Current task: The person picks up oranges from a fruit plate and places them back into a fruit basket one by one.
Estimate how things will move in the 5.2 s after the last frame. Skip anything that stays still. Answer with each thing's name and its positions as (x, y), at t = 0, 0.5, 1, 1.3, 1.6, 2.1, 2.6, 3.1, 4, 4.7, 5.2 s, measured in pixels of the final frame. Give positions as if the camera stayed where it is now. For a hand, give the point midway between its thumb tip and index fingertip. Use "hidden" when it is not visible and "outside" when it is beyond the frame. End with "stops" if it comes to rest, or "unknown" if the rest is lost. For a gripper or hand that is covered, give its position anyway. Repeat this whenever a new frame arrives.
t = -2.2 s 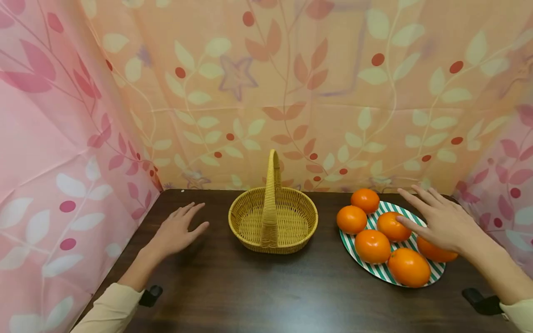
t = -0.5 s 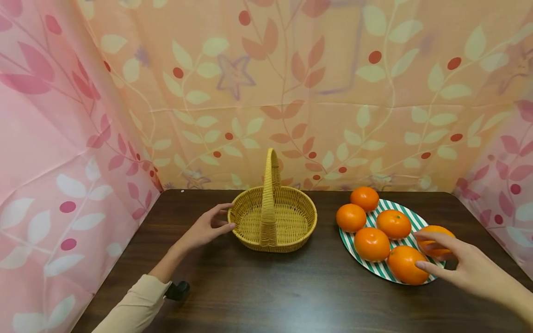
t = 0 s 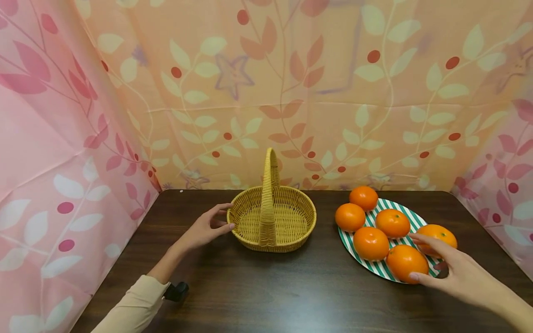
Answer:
orange: (407, 264) (408, 263) (415, 260) (418, 245) (404, 226) (356, 206) (318, 208) (300, 216) (272, 212) stops
right hand: (413, 257) (406, 264) (415, 259) (419, 245) (403, 225) (355, 204) (316, 205) (296, 213) (301, 216) (358, 207) (376, 221)

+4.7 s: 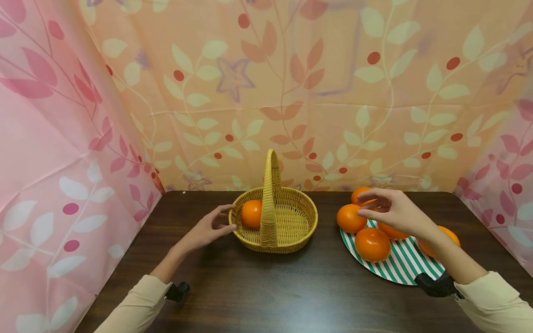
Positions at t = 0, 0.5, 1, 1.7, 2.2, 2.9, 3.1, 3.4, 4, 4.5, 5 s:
orange: (372, 244) (372, 244) (372, 244) (373, 244) (373, 241) (360, 223) (350, 219) (336, 214) (315, 209) (302, 213) (292, 220)
right hand: (359, 207) (377, 222) (379, 230) (373, 241) (374, 237) (364, 219) (354, 215) (340, 209) (317, 205) (302, 208) (291, 217)

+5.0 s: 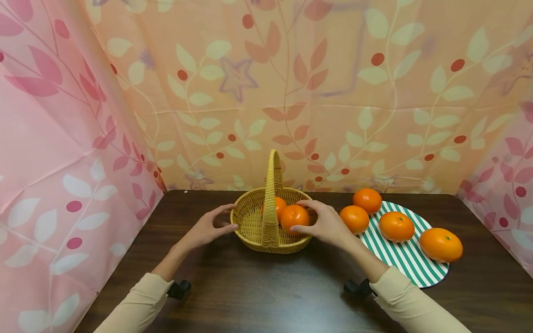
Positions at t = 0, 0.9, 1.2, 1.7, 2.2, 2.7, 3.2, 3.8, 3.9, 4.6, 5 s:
orange: (294, 220) (283, 230) stops
orange: (441, 245) (441, 245) (441, 245) (441, 245) (441, 245) (441, 245) (441, 245) (441, 245) (441, 246) (444, 242) (440, 229)
right hand: (292, 217) (312, 216) (334, 209) (369, 205) (402, 208) (433, 212) (453, 223) (448, 237) (447, 238) (449, 237) (444, 225)

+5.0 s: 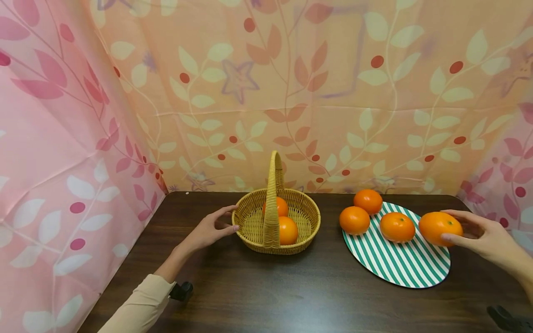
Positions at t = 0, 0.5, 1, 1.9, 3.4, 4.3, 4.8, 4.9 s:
orange: (441, 228) (433, 216) (409, 202) (360, 196) (305, 210) (294, 228) stops
right hand: (445, 225) (438, 213) (415, 199) (363, 192) (305, 207) (322, 202) (360, 196) (367, 195)

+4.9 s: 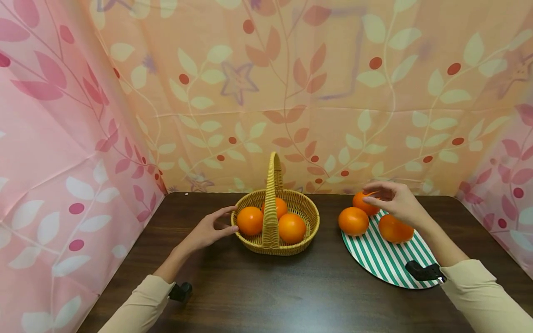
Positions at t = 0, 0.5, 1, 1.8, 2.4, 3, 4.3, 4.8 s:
orange: (396, 228) (396, 228) (396, 228) (396, 227) (400, 223) (396, 207) (344, 194) (327, 194)
right hand: (366, 196) (392, 201) (405, 213) (398, 225) (402, 219) (399, 205) (346, 190) (329, 190)

